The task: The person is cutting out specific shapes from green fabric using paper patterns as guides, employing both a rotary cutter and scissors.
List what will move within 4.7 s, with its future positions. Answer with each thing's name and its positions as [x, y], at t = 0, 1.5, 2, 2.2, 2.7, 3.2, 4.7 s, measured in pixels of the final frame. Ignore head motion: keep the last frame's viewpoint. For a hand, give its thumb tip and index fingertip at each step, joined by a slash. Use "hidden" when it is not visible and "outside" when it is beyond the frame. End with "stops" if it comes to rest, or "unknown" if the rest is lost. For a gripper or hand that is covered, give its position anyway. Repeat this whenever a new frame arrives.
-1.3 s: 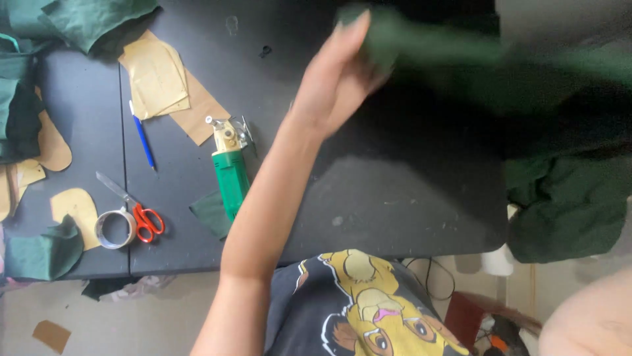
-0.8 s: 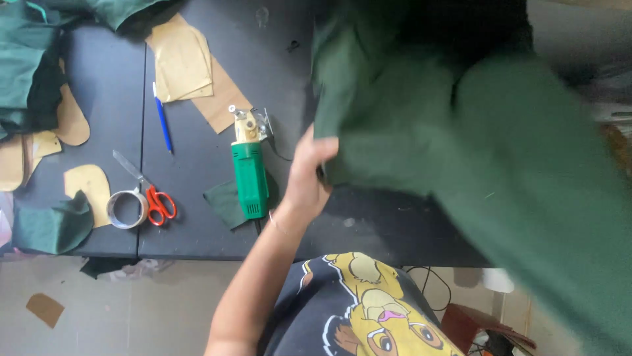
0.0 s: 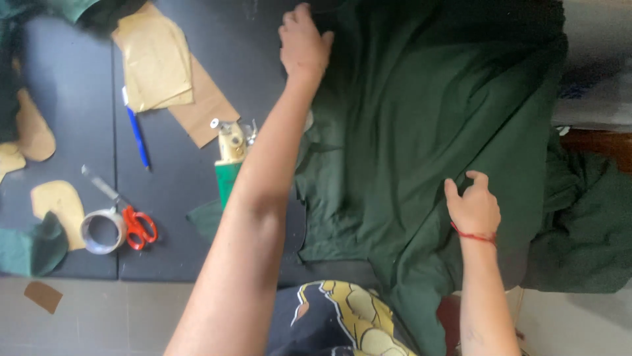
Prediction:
large dark green fabric sheet: [430, 133] [424, 129] [422, 139] [425, 144] [422, 149] [409, 171] [409, 171]
round-topped yellow paper pattern: [155, 60] [155, 60] [155, 60] [155, 60] [155, 60] [155, 60] [143, 67]
right hand: [448, 183]/[469, 179] [447, 82]/[454, 78] [369, 278]/[379, 277] [359, 240]/[367, 240] [312, 269]/[324, 264] [317, 260]/[327, 261] [365, 255]/[367, 260]

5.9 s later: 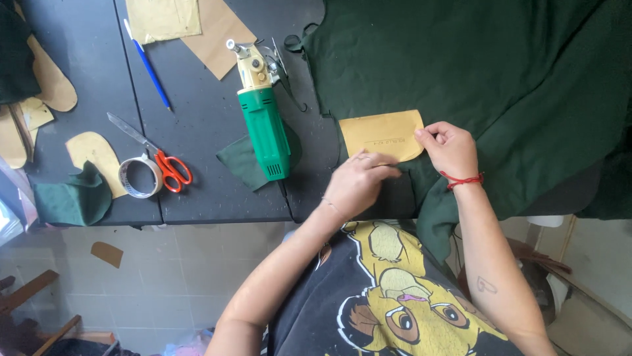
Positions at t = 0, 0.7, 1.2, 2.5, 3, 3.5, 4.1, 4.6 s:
left hand: [377, 173]/[393, 176] [393, 183]/[401, 163] [392, 185]/[396, 173] [387, 178]/[400, 154] [397, 142]/[410, 126] [385, 151]/[410, 126] [378, 161]/[414, 128] [370, 152]/[383, 115]
right hand: [421, 133]/[423, 133] [375, 142]/[371, 138] [346, 164]/[343, 154] [419, 108]/[418, 103] [422, 114]/[425, 113] [414, 160]/[417, 154] [387, 169]/[391, 165] [428, 146]/[430, 142]

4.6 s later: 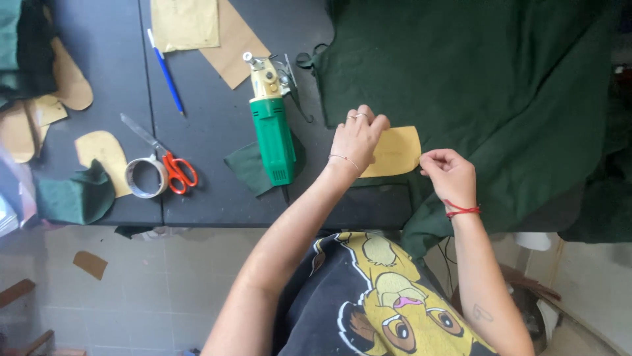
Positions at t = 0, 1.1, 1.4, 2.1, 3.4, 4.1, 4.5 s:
round-topped yellow paper pattern: [386, 151] [192, 116] stops
curved tapered yellow paper pattern: [104, 158] [104, 158] [104, 157] [386, 100] [374, 105] [371, 97] [371, 97]
small bright green chalk: hidden [372, 154] [442, 144] hidden hidden hidden hidden
curved teal-green fabric piece: [76, 196] [38, 209] [42, 204] [74, 187] stops
left hand: [369, 163]/[382, 129] [95, 153]/[72, 155] [85, 141]/[78, 140] [385, 158]/[390, 155] [402, 174]/[401, 124] [401, 170]/[395, 127] [401, 169]/[392, 132]
right hand: [423, 158]/[425, 155] [377, 154]/[378, 148] [446, 146]/[444, 141] [400, 101]/[404, 99] [399, 94]/[401, 93] [350, 108]/[347, 100] [335, 123]/[334, 119]

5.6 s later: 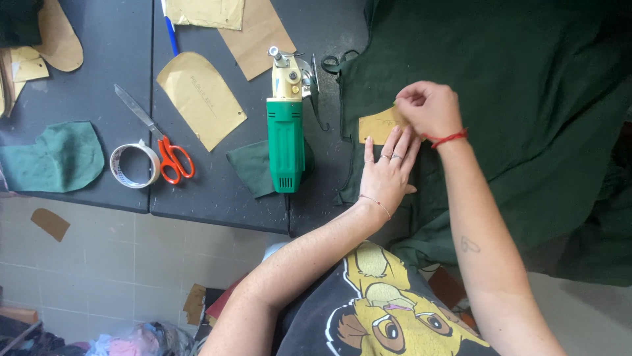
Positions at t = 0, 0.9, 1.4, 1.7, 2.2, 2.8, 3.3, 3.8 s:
curved tapered yellow paper pattern: [385, 124] [385, 124] [385, 124] [385, 124] [385, 124] [418, 133] [434, 120] [394, 72]
left hand: [411, 192]/[419, 139] [413, 143]/[426, 118] [400, 136]/[428, 116] [388, 141]/[412, 121] [374, 143]/[405, 127] [403, 133]/[412, 91] [420, 156]/[413, 151] [409, 155]/[412, 149]
right hand: [399, 103]/[398, 98] [445, 102]/[447, 97] [431, 145]/[433, 146] [406, 152]/[408, 146] [396, 149]/[398, 147] [441, 147]/[443, 143] [456, 127]/[458, 131] [411, 67]/[419, 66]

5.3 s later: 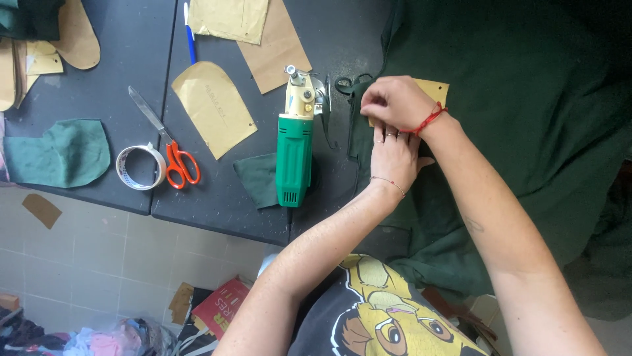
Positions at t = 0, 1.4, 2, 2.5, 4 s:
curved tapered yellow paper pattern: [415, 97] [415, 97] [415, 97] [415, 97] [343, 103]
small bright green chalk: hidden hidden [452, 110] hidden [473, 166]
left hand: [430, 158]/[416, 120] [424, 135]/[437, 97] [406, 97]/[421, 94] [381, 110]/[416, 92] [335, 125]/[318, 110]
right hand: [362, 109]/[366, 110] [456, 82]/[456, 84] [450, 116]/[456, 110] [390, 134]/[388, 134] [392, 180]/[398, 171]

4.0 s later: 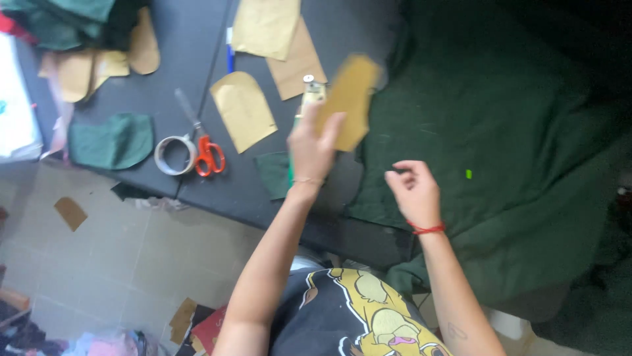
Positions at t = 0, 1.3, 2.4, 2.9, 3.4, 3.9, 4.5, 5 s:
curved tapered yellow paper pattern: [348, 102] [224, 107] stops
green electric rotary cutter: [307, 114] [365, 278] [407, 245] [437, 232] [478, 213] [458, 187] [395, 171] [402, 208]
rounded dark green fabric cutout: hidden hidden hidden hidden hidden hidden [381, 198] [343, 192]
left hand: [340, 115]/[326, 103] [367, 219]/[377, 219] [366, 221]/[378, 218] [368, 217]/[379, 217] [363, 219]/[371, 219] [360, 220]/[367, 222] [361, 223]/[365, 220] [308, 190]/[311, 200]
right hand: [390, 174]/[396, 167] [346, 273]/[375, 280] [386, 238]/[412, 245] [415, 233]/[440, 227] [478, 236]/[481, 206] [472, 214]/[467, 184] [411, 197]/[411, 163] [424, 236]/[416, 201]

